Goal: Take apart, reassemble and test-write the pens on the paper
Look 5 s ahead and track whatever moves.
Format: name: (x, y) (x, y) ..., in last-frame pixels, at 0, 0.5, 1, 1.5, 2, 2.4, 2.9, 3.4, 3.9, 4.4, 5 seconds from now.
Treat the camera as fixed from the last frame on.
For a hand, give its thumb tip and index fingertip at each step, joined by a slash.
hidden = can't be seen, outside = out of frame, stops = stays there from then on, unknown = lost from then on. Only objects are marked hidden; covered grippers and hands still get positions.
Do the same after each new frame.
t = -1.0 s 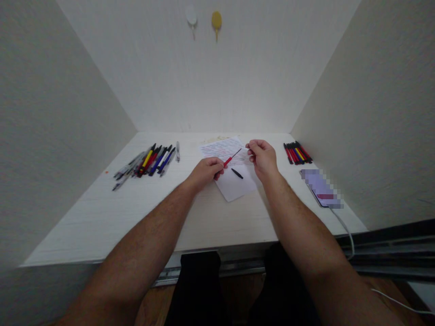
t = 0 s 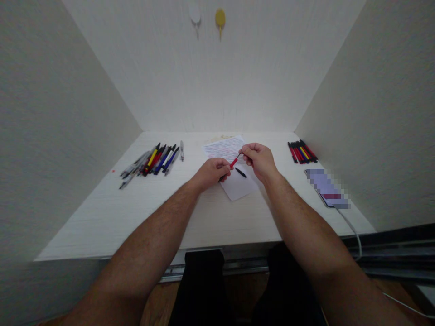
red click pen: (233, 164) (233, 163) (233, 163) (233, 162) (233, 161) (233, 162) (232, 161) (228, 159) (226, 158) (228, 159) (230, 163)
black pen grip section: (241, 172) (241, 172) (241, 172) (241, 172) (241, 172) (241, 172) (241, 172) (241, 172) (242, 173) (242, 153) (240, 152)
left hand: (232, 169)/(232, 171) (234, 169)/(232, 171) (234, 168)/(233, 170) (233, 168)/(232, 170) (231, 166)/(231, 169) (232, 166)/(232, 170) (231, 166)/(232, 169) (228, 162)/(229, 167) (227, 161)/(226, 163) (229, 164)/(228, 165) (231, 166)/(230, 168)
right hand: (242, 149)/(243, 151) (242, 147)/(244, 149) (240, 148)/(242, 150) (241, 146)/(244, 149) (240, 148)/(243, 149) (238, 148)/(241, 150) (239, 146)/(242, 148) (242, 147)/(242, 146) (237, 170)/(242, 168) (240, 152)/(241, 153) (239, 150)/(242, 150)

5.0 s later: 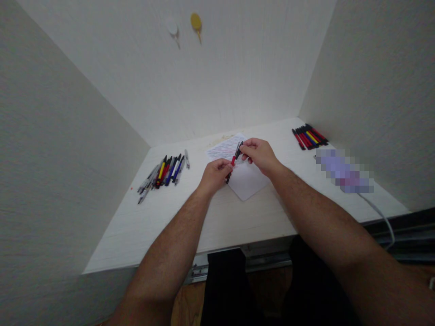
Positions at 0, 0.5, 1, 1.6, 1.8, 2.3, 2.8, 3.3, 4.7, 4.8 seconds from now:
black pen grip section: (239, 150) (255, 136) (250, 139) (239, 149) (237, 151) stops
right hand: (239, 148)/(242, 148) (256, 131)/(260, 135) (252, 135)/(256, 137) (242, 146)/(242, 144) (241, 146)/(242, 144) (240, 149)/(243, 148) (240, 146)/(242, 146) (239, 145)/(244, 150) (237, 149)/(245, 153) (237, 148)/(247, 153)

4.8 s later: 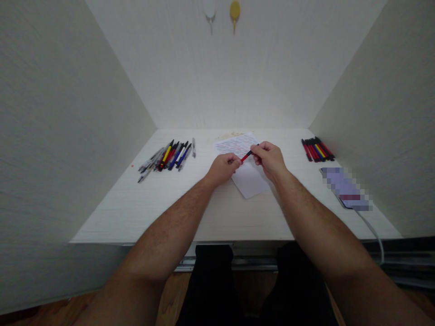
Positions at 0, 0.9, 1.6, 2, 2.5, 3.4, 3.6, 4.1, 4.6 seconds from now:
red click pen: (243, 158) (244, 157) (254, 153) (254, 154) (255, 154) (259, 156) (259, 153) (264, 150) (262, 152)
black pen grip section: (251, 152) (250, 150) (264, 142) (263, 143) (264, 143) hidden hidden (251, 158) (250, 160)
left hand: (240, 162)/(241, 165) (242, 162)/(241, 164) (246, 174)/(248, 165) (245, 176)/(248, 168) (244, 176)/(247, 167) (241, 174)/(236, 154) (241, 175)/(234, 158) stops
right hand: (250, 146)/(258, 153) (249, 145)/(254, 151) (262, 136)/(263, 142) (262, 137)/(263, 144) (262, 137)/(264, 144) (262, 141)/(263, 136) (253, 152)/(254, 142) (251, 156)/(251, 161) (249, 158)/(249, 163)

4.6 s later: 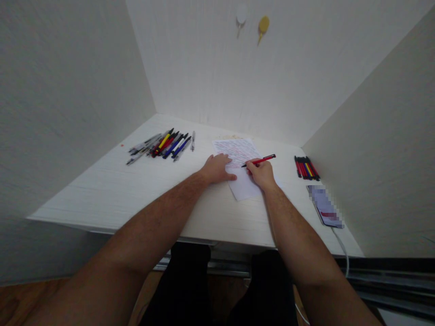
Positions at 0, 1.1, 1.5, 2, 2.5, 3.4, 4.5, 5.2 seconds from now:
black pen grip section: (247, 165) (251, 166) (248, 165) (251, 164) (250, 164) (246, 165) (264, 150) (263, 149)
right hand: (248, 163)/(246, 167) (254, 162)/(251, 167) (250, 162)/(248, 167) (254, 162)/(251, 168) (251, 162)/(249, 167) (249, 163)/(247, 168) (262, 156)/(261, 149) (258, 151)/(261, 152)

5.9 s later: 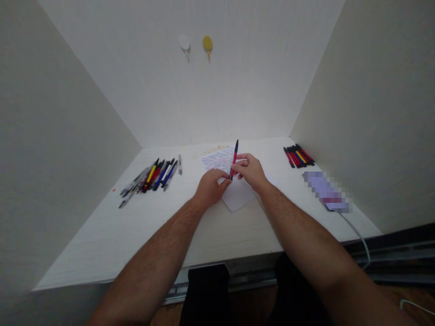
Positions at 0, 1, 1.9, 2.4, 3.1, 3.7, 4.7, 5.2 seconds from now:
red click pen: (234, 161) (282, 151) (288, 158) stops
black pen grip section: (237, 147) (280, 144) hidden hidden hidden hidden hidden hidden
left hand: (229, 180)/(230, 179) (229, 182)/(229, 182) (227, 181)/(227, 182) (227, 181)/(227, 181) (220, 176)/(219, 177) (153, 173)/(155, 172) (153, 177)/(147, 177) (223, 175)/(222, 177)
right hand: (231, 167)/(236, 160) (282, 159)/(281, 156) (276, 159)/(281, 160) (272, 158)/(278, 158) (250, 169)/(254, 164) (249, 170)/(252, 167) (249, 169)/(251, 167) (237, 158)/(238, 165)

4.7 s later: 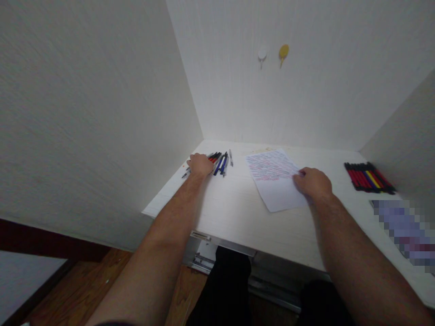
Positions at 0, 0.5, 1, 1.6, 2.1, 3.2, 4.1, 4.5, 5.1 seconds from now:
red pen with black grip: hidden (275, 167) (274, 172) (277, 172) (278, 172) (279, 175) (276, 172) (276, 175) (275, 176)
left hand: (209, 161)/(205, 160) (269, 173)/(268, 175) (273, 177)/(270, 175) (272, 178)/(270, 178) (271, 177)/(274, 179) (274, 182)/(274, 182) (273, 179)/(274, 177) (273, 181)/(276, 181) (276, 181)/(277, 179)
right hand: (295, 175)/(298, 174) (287, 160)/(286, 168) (286, 158)/(290, 167) (289, 158)/(294, 168) (287, 160)/(290, 164) (286, 160)/(293, 165) (285, 161)/(288, 163) (284, 163)/(289, 166) (288, 157)/(288, 161)

